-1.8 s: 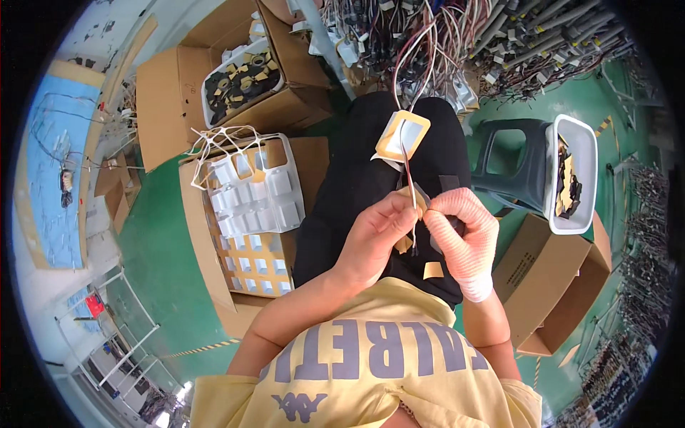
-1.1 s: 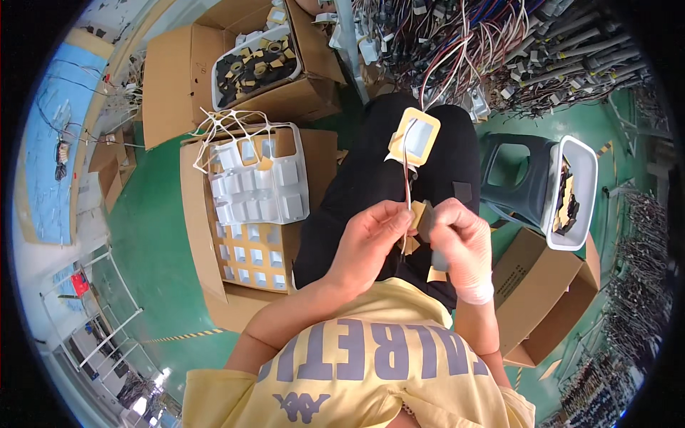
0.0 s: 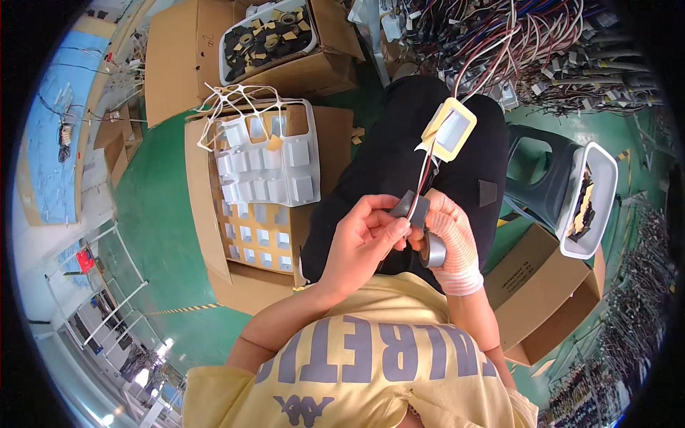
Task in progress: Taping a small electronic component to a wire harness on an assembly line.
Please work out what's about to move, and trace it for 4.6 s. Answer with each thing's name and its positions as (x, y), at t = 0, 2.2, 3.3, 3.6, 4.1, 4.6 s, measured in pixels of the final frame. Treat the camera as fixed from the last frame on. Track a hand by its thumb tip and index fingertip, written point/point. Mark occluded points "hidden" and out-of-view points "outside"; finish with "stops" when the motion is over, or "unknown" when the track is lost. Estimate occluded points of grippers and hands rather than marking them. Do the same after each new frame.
white square plastic housing with tan rim: (449, 129) (411, 274) (415, 315) (416, 314) (409, 231) (402, 211)
red, white and black harness wire: (426, 169) (421, 185) (520, 229) (509, 222) (417, 138) (396, 127)
gray tape roll: (432, 250) (463, 311) (482, 307) (479, 288) (461, 299) (412, 306)
black adhesive foam pad: (411, 209) (410, 284) (427, 298) (429, 298) (405, 186) (393, 185)
left hand: (405, 225)/(398, 206) (410, 273)/(428, 242) (393, 309)/(432, 295) (391, 309)/(432, 296) (344, 214)/(413, 180) (328, 176)/(411, 170)
right hand: (431, 212)/(426, 224) (450, 294)/(456, 273) (481, 275)/(477, 284) (488, 252)/(479, 266) (459, 264)/(451, 242) (405, 274)/(391, 280)

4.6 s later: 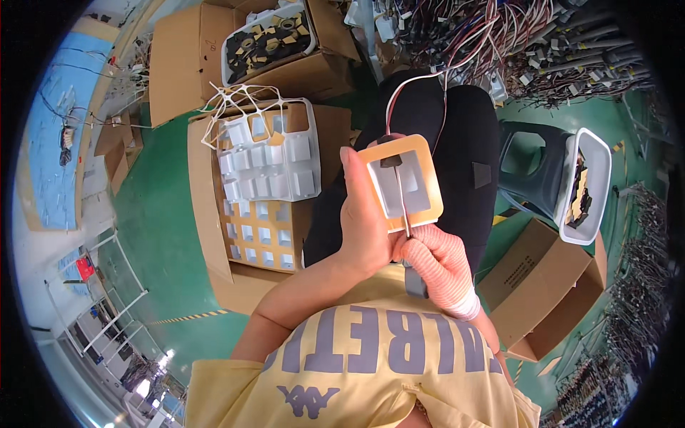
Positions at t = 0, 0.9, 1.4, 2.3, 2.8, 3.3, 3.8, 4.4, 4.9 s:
white square plastic housing with tan rim: (400, 183) (408, 182) (401, 183) (406, 217) (425, 250) (429, 256) (424, 266) (424, 265) (406, 175)
red, white and black harness wire: (391, 107) (411, 102) (387, 101) (414, 132) (479, 162) (505, 162) (506, 180) (516, 184) (404, 96)
gray tape roll: (415, 280) (414, 277) (409, 279) (466, 259) (470, 233) (473, 238) hidden hidden (433, 278)
black adhesive foam pad: (391, 159) (405, 159) (389, 162) (401, 222) (419, 252) (439, 243) (436, 258) (438, 251) (395, 130)
left hand: (330, 150)/(407, 147) (350, 134)/(410, 130) (349, 141)/(398, 136) (372, 165)/(418, 188) (426, 248)/(448, 219) (428, 261)/(444, 239) (427, 285)/(440, 246) (409, 276)/(440, 245) (354, 143)/(401, 132)
right hand: (406, 247)/(393, 256) (406, 243)/(400, 258) (399, 248)/(393, 259) (454, 236)/(446, 210) (450, 204)/(455, 212) (471, 199)/(476, 212) (443, 249)/(448, 247) (450, 249)/(454, 248) (418, 245)/(404, 237)

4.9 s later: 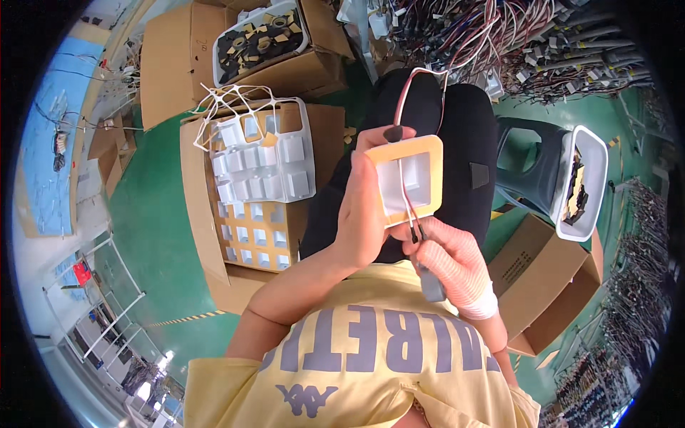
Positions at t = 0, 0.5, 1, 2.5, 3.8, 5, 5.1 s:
white square plastic housing with tan rim: (405, 181) (399, 184) (385, 166) (382, 134) (464, 215) (429, 173) (442, 183)
red, white and black harness wire: (402, 98) (387, 97) (372, 81) (372, 65) (480, 133) (446, 104) (450, 102)
gray tape roll: (431, 284) (410, 281) (427, 272) (523, 194) (511, 216) (527, 244) (526, 264)
black adhesive foam pad: (394, 134) (388, 160) (371, 143) (367, 118) (469, 182) (429, 151) hidden
thin white strip: hidden hidden hidden (497, 148) (488, 159) (525, 162) (514, 173)
left hand: (351, 149)/(399, 136) (326, 147)/(392, 138) (307, 142)/(383, 126) (322, 113)/(369, 92) (481, 193)/(486, 168) (449, 158)/(441, 120) (457, 179)/(456, 148)
right hand: (416, 251)/(402, 242) (405, 247)/(394, 254) (418, 240)/(411, 222) (533, 160)/(525, 172) (510, 188)/(515, 163) (516, 222)/(523, 165) (516, 246)/(513, 172)

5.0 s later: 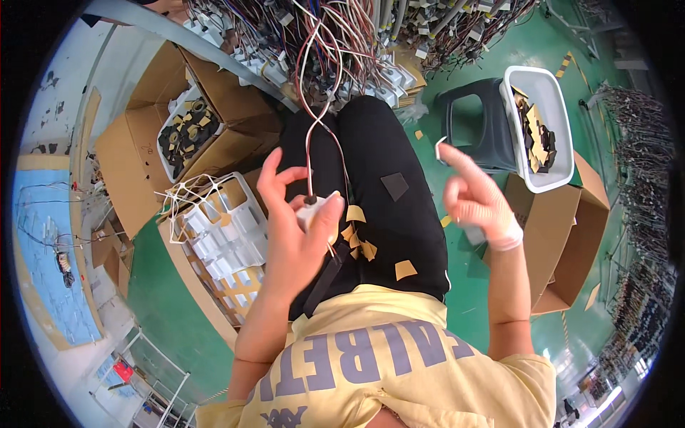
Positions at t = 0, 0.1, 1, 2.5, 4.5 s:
white square plastic housing with tan rim: (318, 218) (332, 223) (364, 247) (348, 254) (338, 267)
red, white and black harness wire: (308, 148) (308, 146) (338, 168) (347, 179) (361, 181)
gray tape roll: (474, 231) (470, 258) (419, 254) (393, 260) (400, 258)
black adhesive foam pad: (310, 199) hidden hidden (350, 240) (350, 251)
thin white strip: (439, 147) (420, 170) (372, 160) (373, 234) hidden
left hand: (331, 197)/(313, 164) (346, 213)/(333, 185) (413, 271)/(398, 233) (366, 265)/(342, 226) (366, 283)/(329, 243)
right hand: (451, 215)/(442, 150) (447, 246)/(425, 166) (443, 226)/(382, 165) (380, 251)/(379, 250) (396, 296)/(395, 243)

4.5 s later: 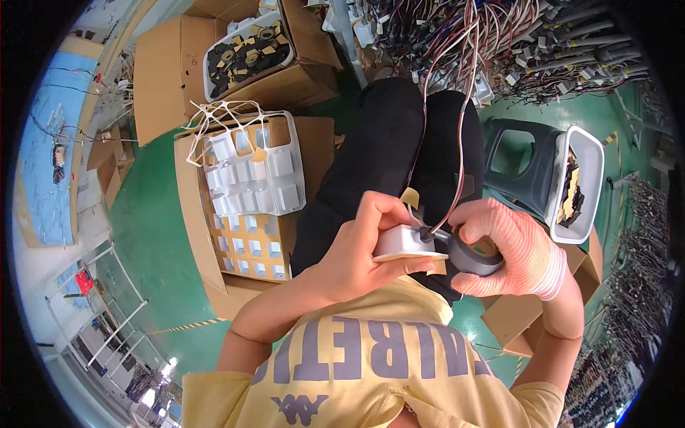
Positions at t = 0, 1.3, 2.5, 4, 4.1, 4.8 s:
white square plastic housing with tan rim: (407, 245) (412, 259) (411, 252) (388, 242) (397, 244) (393, 263)
red, white and black harness wire: (461, 171) (473, 183) (469, 166) (456, 170) (458, 169) (499, 179)
gray tape roll: (474, 255) (468, 261) (459, 245) (461, 259) (461, 246) (415, 204)
black adhesive foam pad: (425, 233) (435, 250) hidden hidden hidden hidden
left hand: (429, 269)/(405, 218) (433, 293)/(421, 235) (422, 283)/(402, 225) (423, 267)/(386, 225) (426, 259)/(389, 227) (415, 287)/(415, 239)
right hand: (456, 290)/(476, 240) (445, 303)/(445, 235) (448, 285)/(450, 247) (460, 261)/(469, 246) (455, 258)/(456, 238) (414, 227)/(422, 204)

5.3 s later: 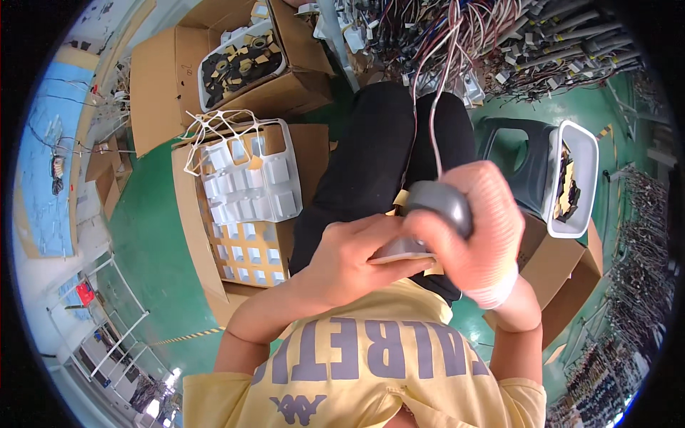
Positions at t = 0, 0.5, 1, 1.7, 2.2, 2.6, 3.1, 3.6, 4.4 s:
white square plastic housing with tan rim: (402, 250) (385, 260) (389, 241) (377, 235) (405, 230) (409, 230) (432, 255) (452, 278) hidden
red, white and black harness wire: (436, 148) (478, 165) (447, 136) (469, 172) (482, 167) (483, 161) (505, 161) (466, 151) (445, 127)
gray tape roll: (438, 210) (414, 199) (426, 175) (439, 233) (447, 226) (448, 229) hidden hidden hidden
left hand: (420, 265)/(410, 230) (407, 266)/(408, 240) (412, 262)/(406, 217) (359, 201)/(372, 187) (423, 242)/(421, 217) (420, 214)/(422, 206) (420, 202)/(431, 189) (472, 230)/(472, 235) (438, 70)/(471, 80)
right hand: (430, 228)/(451, 191) (421, 226)/(425, 198) (466, 232)/(461, 187) (417, 273)/(427, 213) (418, 268)/(437, 202) (437, 228)/(445, 212) (452, 263)/(453, 259) (459, 260)/(449, 245) (431, 209)/(422, 202)

